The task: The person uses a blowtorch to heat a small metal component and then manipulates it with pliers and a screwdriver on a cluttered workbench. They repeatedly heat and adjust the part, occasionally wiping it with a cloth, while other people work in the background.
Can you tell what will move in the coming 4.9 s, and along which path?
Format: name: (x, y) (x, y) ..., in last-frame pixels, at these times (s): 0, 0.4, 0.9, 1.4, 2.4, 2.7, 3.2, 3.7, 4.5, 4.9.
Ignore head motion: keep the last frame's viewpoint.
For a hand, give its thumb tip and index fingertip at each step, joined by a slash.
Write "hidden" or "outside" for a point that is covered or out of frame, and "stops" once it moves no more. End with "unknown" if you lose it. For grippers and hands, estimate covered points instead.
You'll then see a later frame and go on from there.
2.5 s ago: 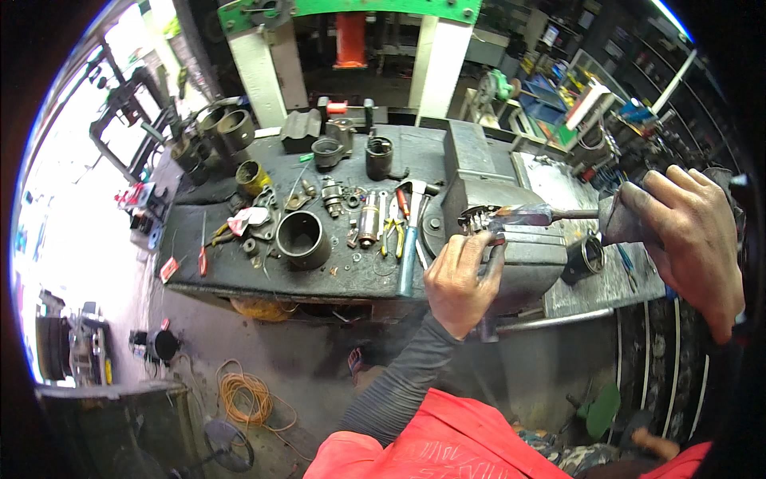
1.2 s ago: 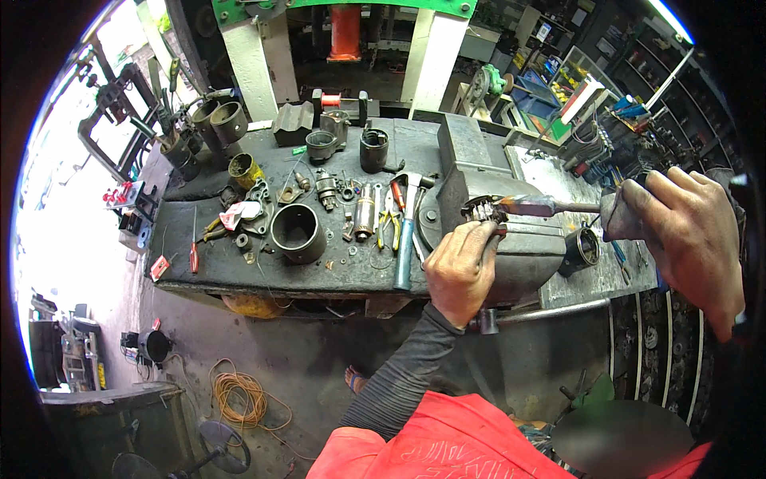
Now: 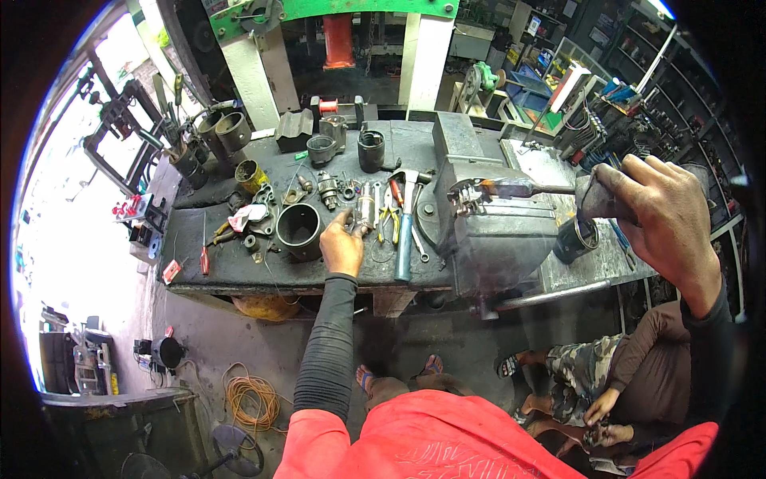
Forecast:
large soldering iron with rag-wrapped handle: (566, 189) (568, 190) (600, 199) (550, 294) (399, 310) (396, 310) (393, 311) (394, 313) (391, 312) (386, 315)
thin solder wire: hidden (273, 283) (273, 283) (273, 283) (317, 228) (335, 224) (337, 225) (342, 228) hidden hidden
left hand: (361, 228)/(352, 214) (364, 267)/(351, 252) (313, 309)/(304, 304) (276, 296)/(263, 298) (326, 240)/(317, 218) (339, 238)/(331, 212) (338, 242)/(333, 213) (343, 244)/(335, 215) (311, 212)/(287, 191) (492, 186)/(488, 158)
right hand: (627, 214)/(607, 169) (628, 211)/(609, 167) (636, 245)/(638, 200) (519, 342)/(538, 308) (401, 338)/(401, 327) (397, 337)/(398, 325) (395, 338)/(396, 327) (396, 340)/(398, 329) stops

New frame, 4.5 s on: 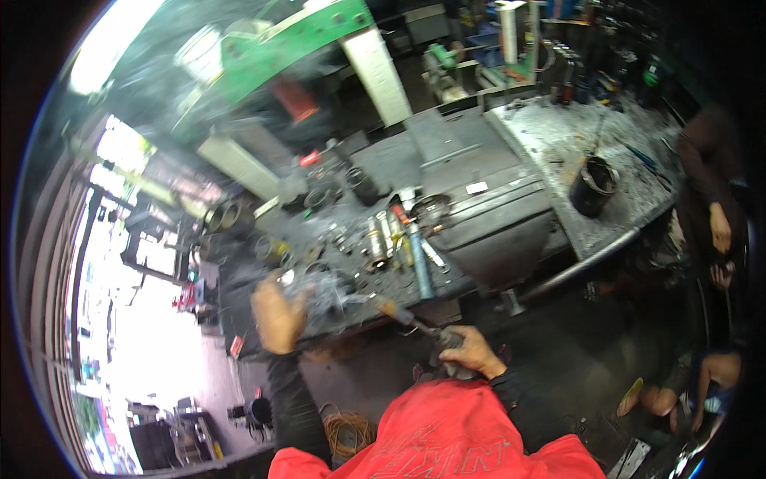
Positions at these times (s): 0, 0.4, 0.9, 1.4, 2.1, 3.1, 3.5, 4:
large soldering iron with rag-wrapped handle: (427, 331) (424, 334) (415, 333) (404, 328) (474, 356) (534, 384) (536, 378) (535, 372)
thin solder wire: hidden hidden hidden hidden hidden (543, 359) (543, 349) (531, 344)
carbon brush with copper lead: (476, 187) (476, 187) (458, 155) (341, 180) (444, 287) (533, 372) (535, 363) (520, 356)
left hand: (311, 277)/(287, 266) (460, 188)/(444, 161) (462, 162)/(443, 153) (338, 186)/(343, 172) (433, 302)/(447, 269) (520, 382)/(537, 355) (520, 373)/(540, 347) (511, 365)/(529, 346)
right hand: (441, 357)/(440, 346) (441, 357)/(437, 346) (435, 355)/(429, 340) (414, 363)/(416, 345) (470, 389)/(475, 375) (522, 416)/(525, 389) (524, 408)/(529, 393) (524, 405)/(528, 391)

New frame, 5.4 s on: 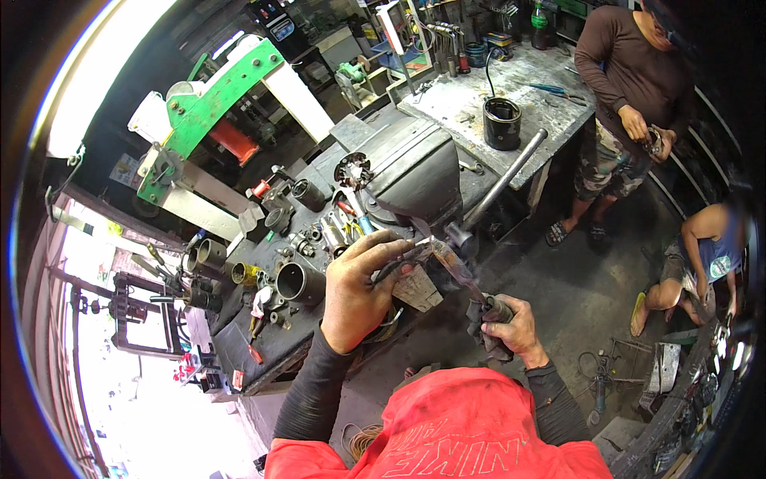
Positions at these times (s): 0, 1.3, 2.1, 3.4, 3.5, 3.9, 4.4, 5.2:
large soldering iron with rag-wrapped handle: (478, 295) (458, 307) (451, 310) (444, 310) stops
thin solder wire: (415, 245) (383, 257) (373, 264) (361, 271) (360, 272) (361, 270) (362, 268) (356, 272)
carbon brush with copper lead: (407, 259) (371, 268) (360, 272) (349, 279) (348, 279) (349, 279) (351, 277) (349, 285)
left hand: (406, 269)/(406, 244) (366, 269)/(375, 251) (353, 273)/(366, 256) (337, 266)/(357, 264) (337, 265)/(357, 264) (336, 264)/(357, 260) (338, 259)/(356, 257) (351, 295)/(348, 277)
right hand: (484, 328)/(483, 313) (467, 340)/(464, 322) (464, 343)/(456, 325) (454, 344)/(448, 325) (453, 344)/(450, 328) (452, 344)/(451, 329) (451, 344)/(448, 327) (450, 340)/(444, 323)

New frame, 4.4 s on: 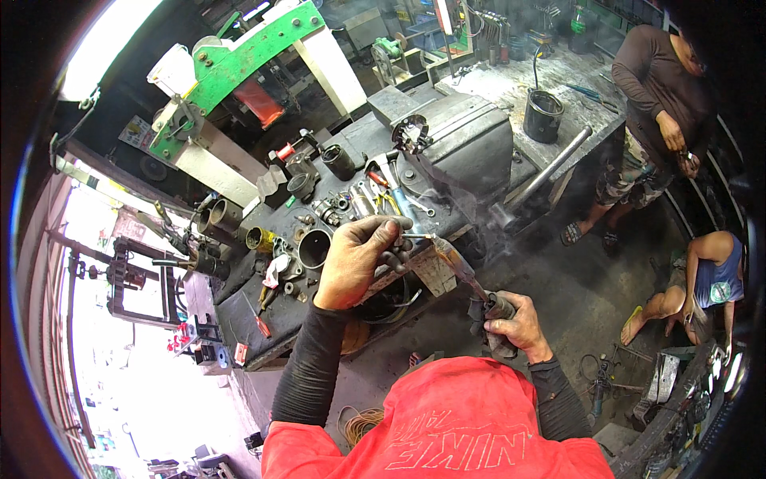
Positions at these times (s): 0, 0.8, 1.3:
left hand: (392, 223)/(406, 224) (403, 263)/(401, 244) (411, 268)/(402, 245)

